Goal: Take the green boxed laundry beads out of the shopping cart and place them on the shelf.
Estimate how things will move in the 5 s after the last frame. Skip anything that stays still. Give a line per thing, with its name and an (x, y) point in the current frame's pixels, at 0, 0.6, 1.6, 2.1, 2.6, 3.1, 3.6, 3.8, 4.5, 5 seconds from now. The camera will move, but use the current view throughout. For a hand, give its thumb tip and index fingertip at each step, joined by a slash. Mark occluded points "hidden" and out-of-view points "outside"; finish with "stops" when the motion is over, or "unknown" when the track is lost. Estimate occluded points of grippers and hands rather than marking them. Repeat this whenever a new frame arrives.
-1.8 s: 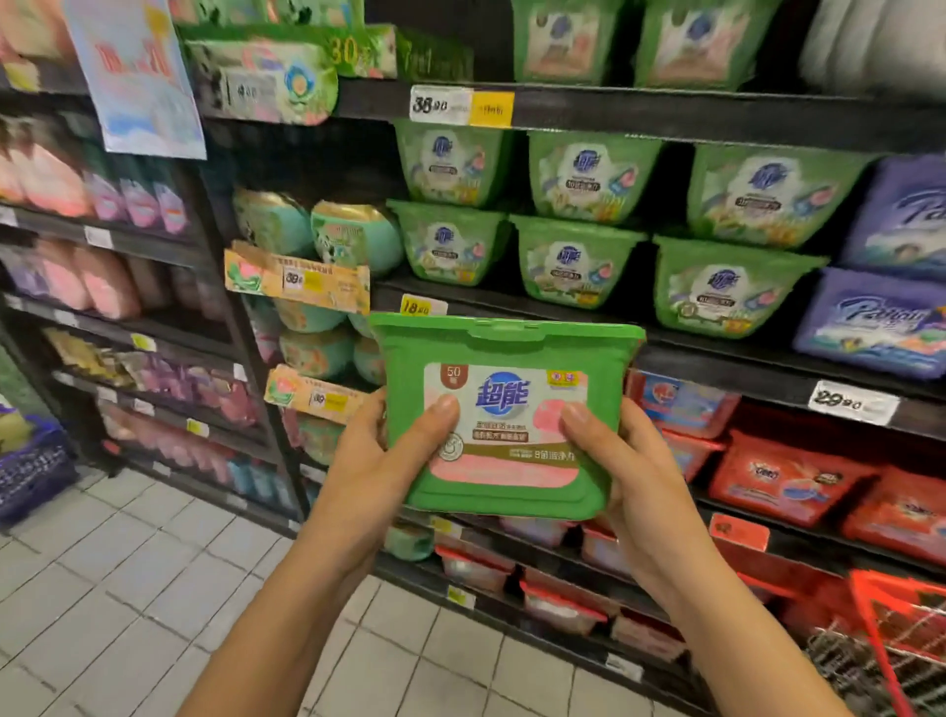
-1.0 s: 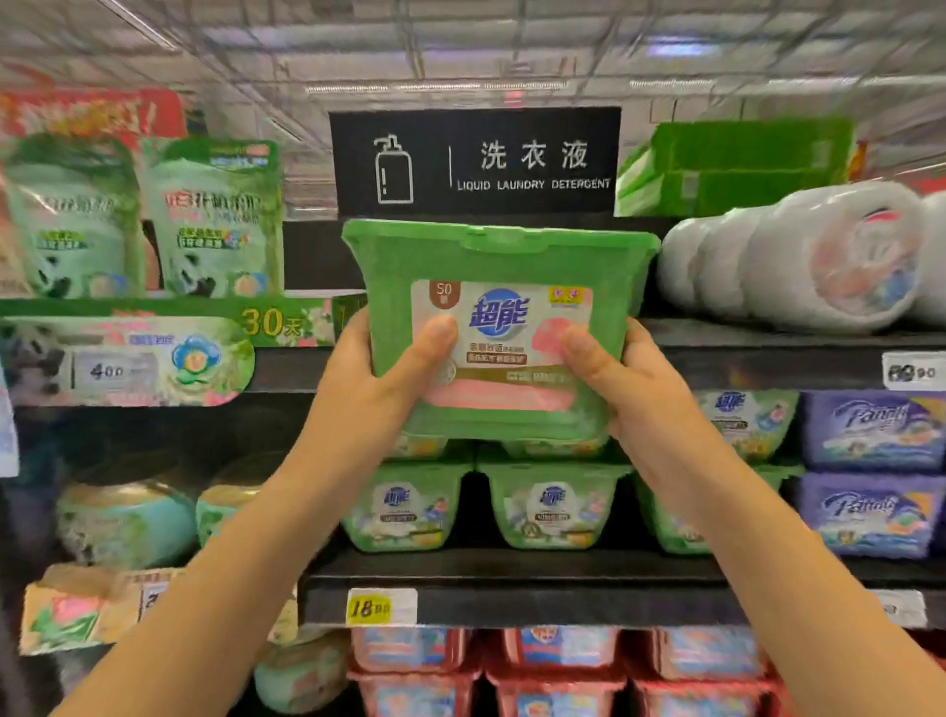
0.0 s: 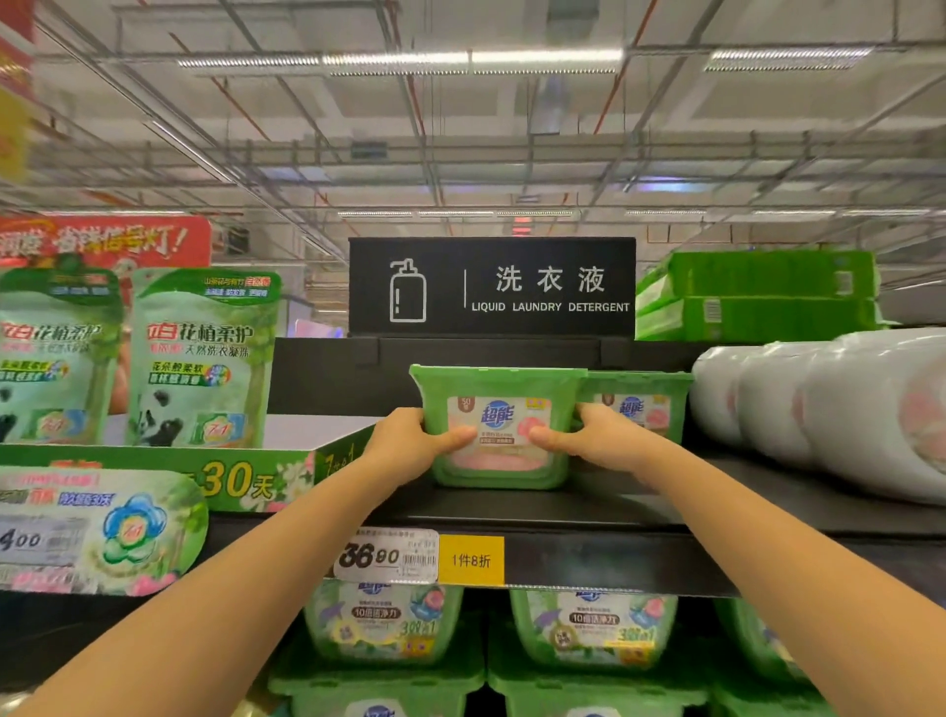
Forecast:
left hand: (472, 429)/(453, 425) (468, 427)/(431, 423) (468, 467)/(476, 446) outside unknown
right hand: (524, 429)/(531, 418) (510, 424)/(529, 411) (673, 442)/(657, 436) unknown

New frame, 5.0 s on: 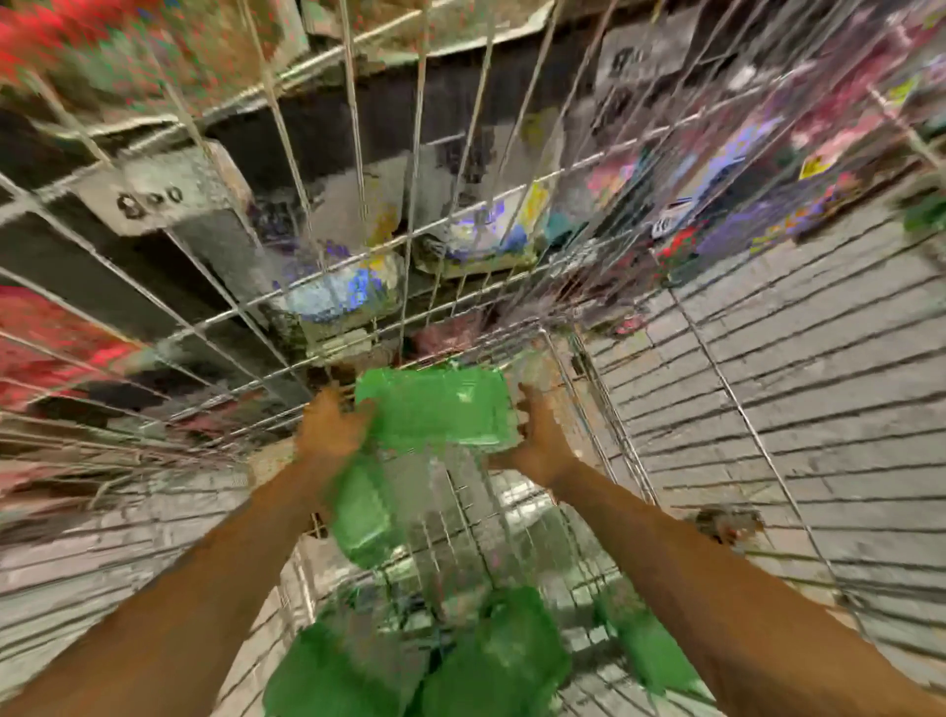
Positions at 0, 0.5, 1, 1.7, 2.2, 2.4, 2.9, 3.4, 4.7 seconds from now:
green laundry bead box with pink label: (436, 409) (445, 415) (510, 392) hidden hidden hidden hidden hidden hidden
left hand: (374, 403)/(348, 397) (392, 413)/(375, 380) (428, 350)/(398, 267) unknown
right hand: (494, 445)/(519, 389) (483, 473)/(494, 399) (589, 437)/(578, 356) unknown

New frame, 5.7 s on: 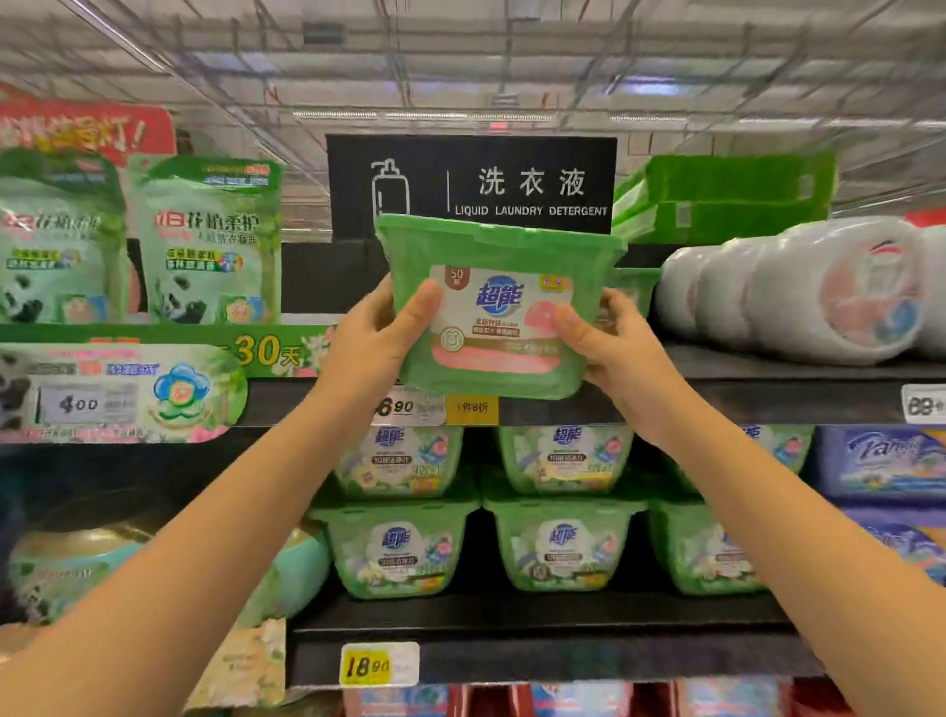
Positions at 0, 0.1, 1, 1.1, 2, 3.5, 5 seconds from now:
green laundry bead box with pink label: (498, 309) (494, 292) (486, 309) (485, 308) (475, 338) hidden hidden
left hand: (437, 282)/(445, 278) (442, 272)/(449, 266) (445, 294)/(441, 290) (445, 295)/(438, 292) outside outside outside
right hand: (549, 307)/(560, 288) (544, 294)/(552, 275) (523, 300)/(530, 297) (524, 300)/(534, 301) outside unknown

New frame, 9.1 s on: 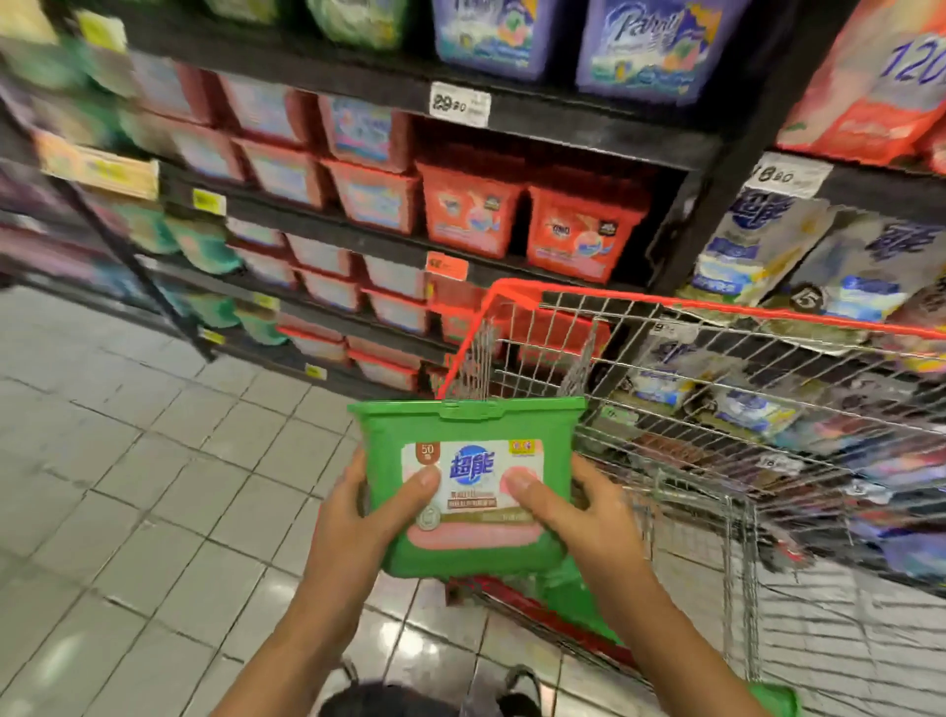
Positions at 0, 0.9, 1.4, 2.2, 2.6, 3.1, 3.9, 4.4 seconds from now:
green laundry bead box with pink label: (470, 486) (135, 219) outside outside outside outside outside outside
left hand: (437, 483)/(427, 449) (61, 197)/(91, 161) outside outside outside outside outside outside
right hand: (499, 489)/(514, 455) (162, 215)/(210, 200) outside outside outside outside outside outside

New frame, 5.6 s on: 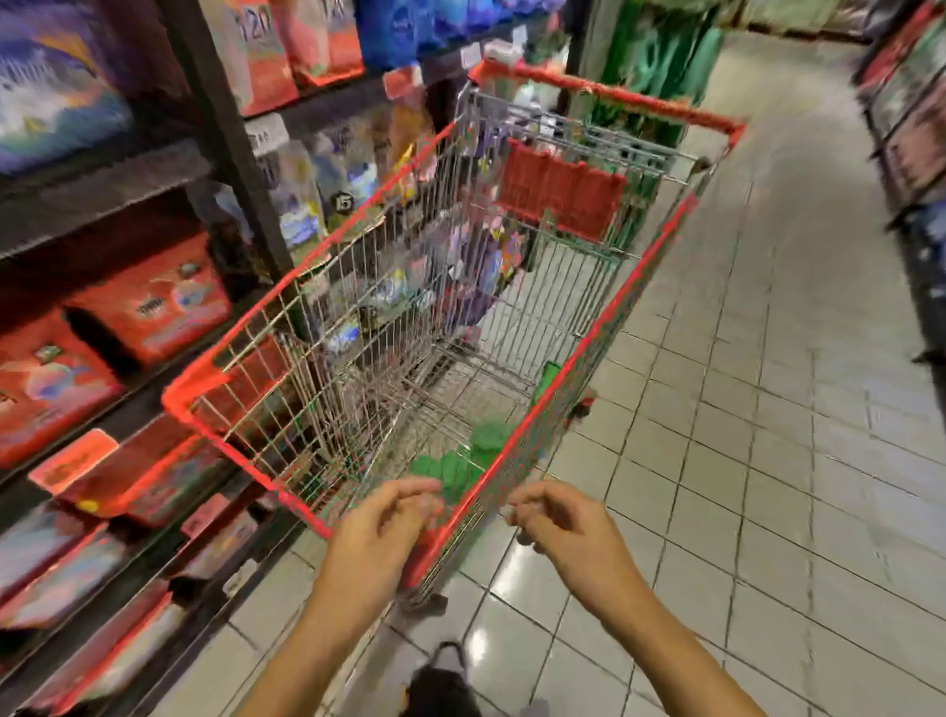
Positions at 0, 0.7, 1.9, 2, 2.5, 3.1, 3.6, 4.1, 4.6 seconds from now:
green laundry bead box with pink label: (548, 383) (548, 383) (549, 376) (535, 379) (522, 301) (504, 252) (496, 241) (506, 237) (475, 265)
left hand: (426, 502)/(442, 495) (491, 294)/(498, 289) (551, 369)/(532, 370) (545, 363)/(518, 363) (499, 294)/(490, 300) (479, 236)/(452, 247) (533, 223)/(495, 233) (515, 206)/(494, 226) (456, 241)/(448, 261)
right hand: (516, 513)/(504, 510) (554, 269)/(546, 266) (558, 248)/(552, 253) (555, 255)/(549, 256) (549, 262)/(548, 258) (529, 233)/(522, 240) (527, 269)/(510, 213) (526, 207)/(500, 225) (497, 237)/(474, 246)

